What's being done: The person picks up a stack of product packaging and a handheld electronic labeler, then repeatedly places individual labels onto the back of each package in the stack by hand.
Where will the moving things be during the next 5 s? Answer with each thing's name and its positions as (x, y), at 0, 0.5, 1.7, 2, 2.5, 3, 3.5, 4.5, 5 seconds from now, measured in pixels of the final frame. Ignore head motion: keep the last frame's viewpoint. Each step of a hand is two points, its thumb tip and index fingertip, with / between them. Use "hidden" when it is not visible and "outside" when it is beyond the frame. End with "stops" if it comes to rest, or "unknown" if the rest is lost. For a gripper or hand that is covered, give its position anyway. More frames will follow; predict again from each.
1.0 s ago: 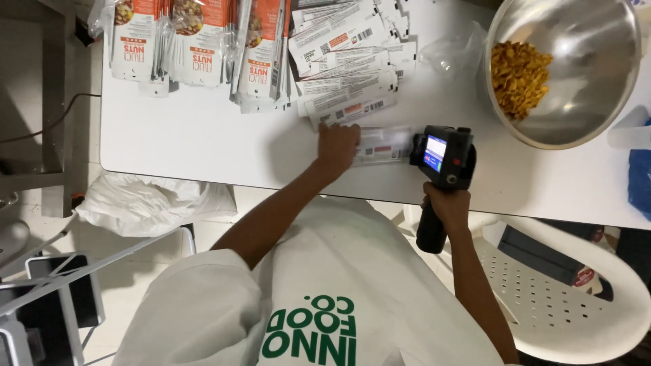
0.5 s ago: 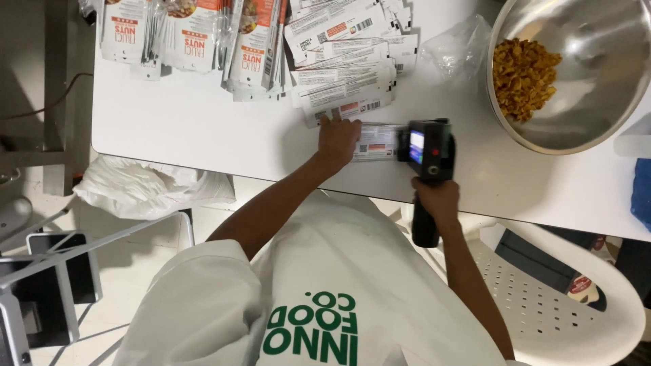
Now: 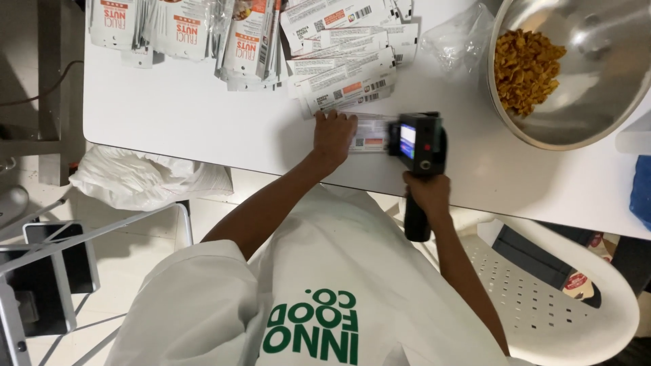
black handheld labeler: (420, 148) (410, 146) (423, 145) (412, 147) (426, 147) (437, 145) (440, 146) (426, 146) (414, 152)
flat white printed pouch: hidden hidden (351, 92) (351, 91) (366, 135) hidden hidden hidden hidden
flat white printed pouch: hidden hidden hidden hidden (358, 92) (366, 135) hidden hidden hidden
left hand: (343, 138)/(348, 132) (346, 136)/(351, 123) (341, 139)/(344, 137) (346, 134)/(345, 109) (333, 120)/(331, 100) (327, 112)/(330, 103) (342, 126)/(348, 111) (347, 143)/(353, 132) (340, 130)/(339, 109)
right hand: (406, 179)/(409, 184) (398, 177)/(401, 182) (406, 178)/(412, 182) (394, 180)/(399, 186) (406, 179)/(412, 184) (415, 177)/(420, 182) (416, 178)/(422, 182) (412, 178)/(416, 184) (399, 188)/(403, 190)

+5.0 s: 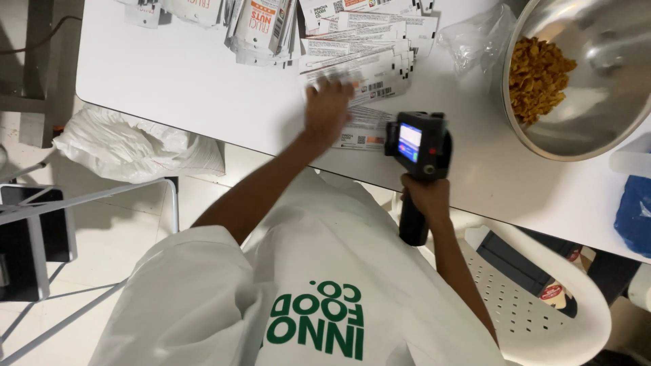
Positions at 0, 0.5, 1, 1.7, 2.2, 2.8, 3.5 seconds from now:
black handheld labeler: (420, 148) (439, 150) (445, 149) (453, 151) (405, 142) (417, 146) (456, 129)
left hand: (346, 119)/(348, 97) (338, 107)/(341, 96) (342, 121)/(346, 111) (348, 133)/(352, 130) (348, 131)/(354, 115) (336, 114)/(340, 96) (345, 140)/(349, 137)
right hand: (400, 183)/(404, 186) (412, 182)/(418, 186) (415, 180)/(419, 183) (426, 183)/(431, 185) (387, 174)/(392, 178) (396, 178)/(400, 185) (421, 155)/(431, 157)

